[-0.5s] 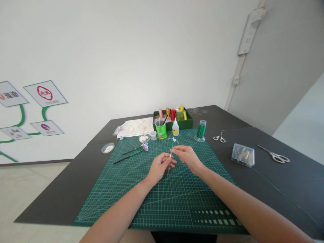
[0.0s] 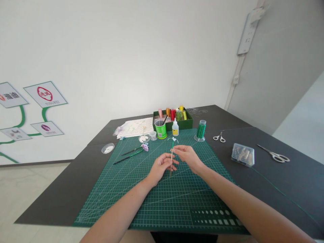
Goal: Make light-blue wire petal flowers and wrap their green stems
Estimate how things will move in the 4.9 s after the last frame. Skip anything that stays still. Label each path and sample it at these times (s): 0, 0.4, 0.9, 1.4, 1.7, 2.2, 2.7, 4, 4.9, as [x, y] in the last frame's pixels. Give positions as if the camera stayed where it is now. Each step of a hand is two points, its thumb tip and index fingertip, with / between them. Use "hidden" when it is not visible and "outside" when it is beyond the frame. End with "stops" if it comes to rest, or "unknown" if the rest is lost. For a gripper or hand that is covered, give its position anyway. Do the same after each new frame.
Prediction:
light-blue wire flower on a green-wrapped stick: [172, 153] [171, 153] [170, 153] [170, 153] [170, 153] [170, 152] [167, 158] [165, 152] [167, 156]
left hand: [175, 160]/[175, 158] [172, 164]/[171, 159] [170, 154]/[172, 159] [170, 154]/[170, 161] [170, 153]/[170, 161] [171, 155]/[172, 156] [165, 157]/[166, 158] [164, 153]/[166, 150] [165, 157]/[168, 157]
right hand: [171, 149]/[171, 152] [169, 152]/[169, 154] [169, 151]/[171, 156] [170, 151]/[171, 155] [170, 150]/[170, 154] [169, 151]/[169, 155] [169, 158]/[168, 161] [173, 159]/[172, 160] [181, 168]/[179, 170]

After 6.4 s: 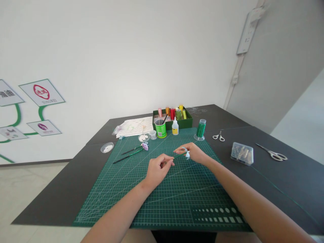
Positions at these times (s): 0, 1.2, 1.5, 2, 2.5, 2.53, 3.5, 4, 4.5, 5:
light-blue wire flower on a green-wrapped stick: [174, 158] [143, 138] [140, 138] [154, 143] [168, 153] [168, 152] [170, 155] [180, 167] [183, 173] [180, 169]
left hand: [172, 160]/[174, 161] [143, 141]/[143, 139] [141, 141]/[140, 139] [156, 147]/[156, 145] [168, 154]/[169, 154] [168, 154]/[169, 154] [168, 157]/[171, 155] [176, 169]/[182, 170] [179, 174]/[184, 177] [177, 171]/[179, 171]
right hand: [175, 153]/[173, 154] [194, 135]/[191, 137] [206, 131]/[205, 134] [197, 137]/[191, 134] [169, 152]/[168, 154] [169, 151]/[168, 153] [173, 160]/[171, 164] [181, 156]/[178, 160] [179, 155]/[176, 156] [177, 157]/[176, 161]

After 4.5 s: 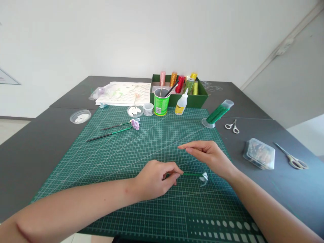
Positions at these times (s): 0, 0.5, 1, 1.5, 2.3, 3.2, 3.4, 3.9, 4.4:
light-blue wire flower on a green-wrapped stick: [184, 173] [183, 171] [173, 153] [171, 149] [169, 146] [180, 170] [182, 175] [183, 173] [178, 157]
left hand: [178, 174]/[184, 178] [177, 174]/[181, 172] [171, 156]/[176, 155] [170, 151]/[173, 150] [168, 149]/[171, 148] [175, 171]/[180, 173] [177, 176]/[182, 178] [179, 176]/[181, 176] [175, 161]/[176, 155]
right hand: [184, 149]/[177, 148] [180, 151]/[175, 153] [178, 154]/[178, 158] [186, 142]/[181, 134] [175, 157]/[168, 149] [194, 151]/[183, 150] [193, 146]/[183, 143] [185, 146]/[177, 145] [186, 146]/[178, 144]

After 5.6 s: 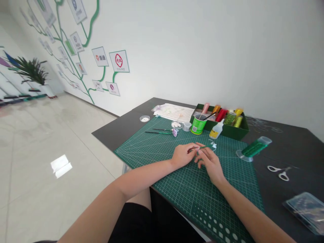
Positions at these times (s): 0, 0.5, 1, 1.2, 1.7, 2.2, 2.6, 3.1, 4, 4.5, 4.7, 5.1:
light-blue wire flower on a green-wrapped stick: [199, 148] [200, 146] [204, 154] [208, 164] [213, 169] [211, 161] [202, 145] [200, 144] [211, 161] [214, 168] stops
left hand: [198, 150]/[201, 148] [200, 148]/[201, 147] [204, 157]/[204, 158] [206, 164]/[207, 166] [210, 169]/[211, 171] [208, 162]/[209, 161] [201, 148]/[201, 146] [200, 146]/[199, 145] [210, 163]/[209, 164] [213, 170]/[210, 170] stops
right hand: [197, 149]/[195, 147] [203, 150]/[200, 152] [210, 153]/[206, 153] [213, 151]/[208, 152] [216, 147]/[211, 146] [212, 155]/[208, 155] [217, 150]/[211, 154] [207, 152]/[200, 146] [222, 146]/[213, 146] [219, 147]/[212, 147] [219, 147]/[212, 147] [216, 150]/[211, 151]

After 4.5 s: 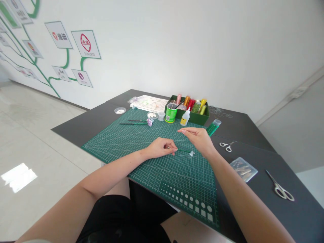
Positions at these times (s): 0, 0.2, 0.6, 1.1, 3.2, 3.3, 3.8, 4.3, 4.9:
light-blue wire flower on a green-wrapped stick: [178, 150] [178, 150] [178, 150] [177, 147] [167, 118] [171, 112] [168, 78] [168, 80] [166, 89]
left hand: [178, 151]/[176, 152] [177, 151]/[176, 152] [177, 151]/[176, 152] [176, 149]/[175, 149] [167, 122]/[168, 121] [170, 116]/[172, 116] [162, 82]/[169, 86] [164, 81]/[164, 80] [159, 92]/[163, 96]
right hand: [181, 130]/[177, 132] [182, 131]/[178, 132] [181, 134]/[178, 136] [180, 138]/[177, 140] [243, 176]/[240, 168] [204, 150]/[202, 141] [162, 75]/[161, 79] [167, 79]/[159, 82] [163, 104]/[158, 113]

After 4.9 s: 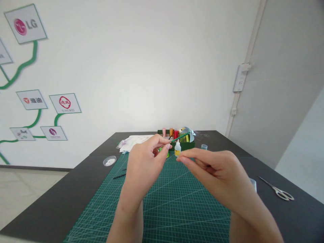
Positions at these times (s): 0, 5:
light-blue wire flower on a green-wrapped stick: [172, 142] [163, 128]
left hand: [168, 146]/[171, 147] [160, 132]/[165, 131]

